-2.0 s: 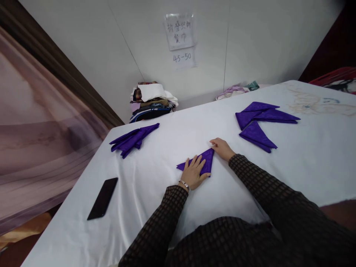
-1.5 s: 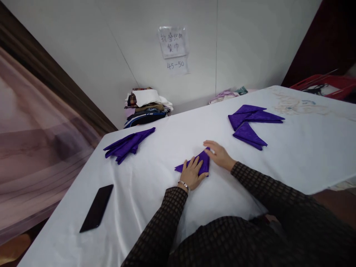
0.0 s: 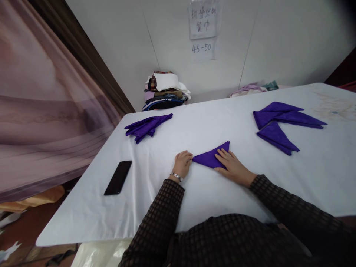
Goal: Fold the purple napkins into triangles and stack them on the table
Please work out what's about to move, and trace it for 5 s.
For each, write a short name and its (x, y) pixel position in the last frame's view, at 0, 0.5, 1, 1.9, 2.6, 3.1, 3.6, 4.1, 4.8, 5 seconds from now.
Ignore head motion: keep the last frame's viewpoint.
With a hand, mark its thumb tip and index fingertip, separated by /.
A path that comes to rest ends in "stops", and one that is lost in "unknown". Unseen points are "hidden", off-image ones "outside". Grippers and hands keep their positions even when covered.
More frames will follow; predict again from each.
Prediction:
left hand: (190, 161)/(194, 159) (201, 160)/(199, 157) (200, 158)/(197, 158) (199, 157)/(196, 155) (197, 158)/(195, 155) (196, 159)/(195, 155) (195, 161)/(194, 164) (203, 158)/(201, 157) (202, 158)/(200, 159) (201, 158)/(199, 162)

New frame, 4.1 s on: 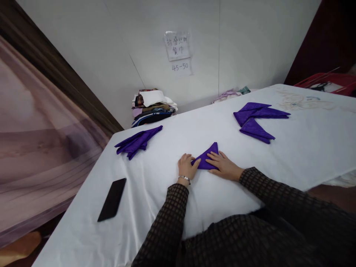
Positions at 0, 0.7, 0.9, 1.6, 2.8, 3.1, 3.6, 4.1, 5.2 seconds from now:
left hand: (198, 160)/(195, 160) (196, 161)/(195, 163) (195, 161)/(195, 165) (198, 160)/(197, 158) (210, 172)/(205, 158) (209, 170)/(205, 158) (203, 163)/(205, 158) (189, 153)/(194, 155) (191, 161)/(192, 159)

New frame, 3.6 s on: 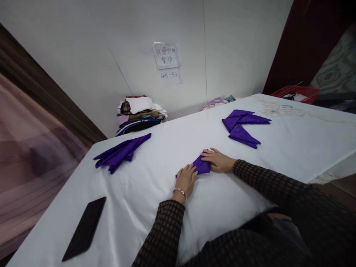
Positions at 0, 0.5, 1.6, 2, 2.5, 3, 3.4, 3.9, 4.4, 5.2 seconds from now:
purple triangular napkin: (200, 165) (193, 164) (197, 163) (197, 162) (197, 162) (197, 162) (196, 162) (193, 162) (195, 160) (198, 160)
left hand: (195, 172)/(197, 167) (180, 162)/(186, 164) (183, 171)/(184, 168) (188, 174)/(186, 168) (178, 179)/(179, 170) (180, 174)/(182, 172) (179, 175)/(181, 171) (174, 174)/(178, 171) (173, 175)/(176, 170) (202, 167)/(195, 156)
right hand: (210, 166)/(200, 161) (200, 160)/(200, 160) (212, 167)/(205, 161) (213, 165)/(206, 160) unknown

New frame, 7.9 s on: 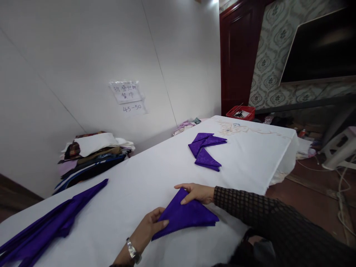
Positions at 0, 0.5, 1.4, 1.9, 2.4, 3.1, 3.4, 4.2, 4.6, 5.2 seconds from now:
purple triangular napkin: (184, 214) (170, 175) (178, 209) (178, 212) (180, 214) (185, 219) (186, 219) (188, 225) (189, 223) (189, 222)
left hand: (171, 221)/(170, 217) (151, 207)/(148, 205) (155, 204)/(155, 202) (155, 210)/(162, 200) (156, 215)/(158, 211) (155, 230)/(158, 227) (155, 236)/(158, 233) (161, 245)/(163, 241) (163, 239)/(165, 241) (161, 239)/(162, 244)
right hand: (184, 206)/(174, 189) (171, 174)/(161, 162) (186, 223)/(174, 223) (189, 229)/(178, 211) (193, 205)/(187, 196) (196, 198)/(191, 194) (200, 188)/(197, 187) (196, 193)/(198, 195) stops

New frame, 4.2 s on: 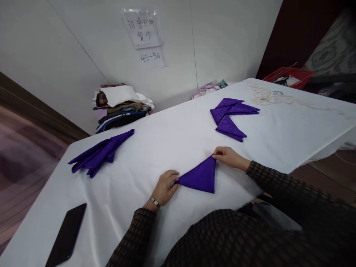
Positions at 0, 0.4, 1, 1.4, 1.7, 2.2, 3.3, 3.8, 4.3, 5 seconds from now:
left hand: (178, 184)/(180, 182) (180, 181)/(181, 182) (179, 181)/(178, 184) (178, 179)/(179, 182) (179, 180)/(179, 184) (177, 179)/(176, 183) (201, 187)/(196, 167) unknown
right hand: (213, 155)/(214, 157) (212, 155)/(212, 156) (212, 155)/(213, 156) (211, 154)/(212, 156) (212, 154)/(212, 155) (212, 154)/(213, 156) (212, 155)/(207, 151) (211, 162)/(207, 151) (214, 164)/(214, 164) (205, 169)/(203, 162)

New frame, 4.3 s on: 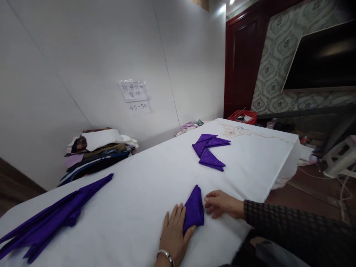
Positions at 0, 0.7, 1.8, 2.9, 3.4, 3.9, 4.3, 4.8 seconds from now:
purple triangular napkin: (192, 211) (192, 211) (224, 147) (238, 154) (235, 160) (227, 161) (224, 161) (224, 163)
left hand: (191, 226)/(185, 208) (190, 227)/(184, 207) (180, 227)/(180, 214) unknown
right hand: (202, 200)/(203, 200) (195, 209)/(192, 200) (228, 144)/(228, 145) (240, 150)/(238, 147) (232, 154)/(226, 152) (223, 156)/(217, 154) (220, 156)/(216, 153) (218, 157)/(215, 153)

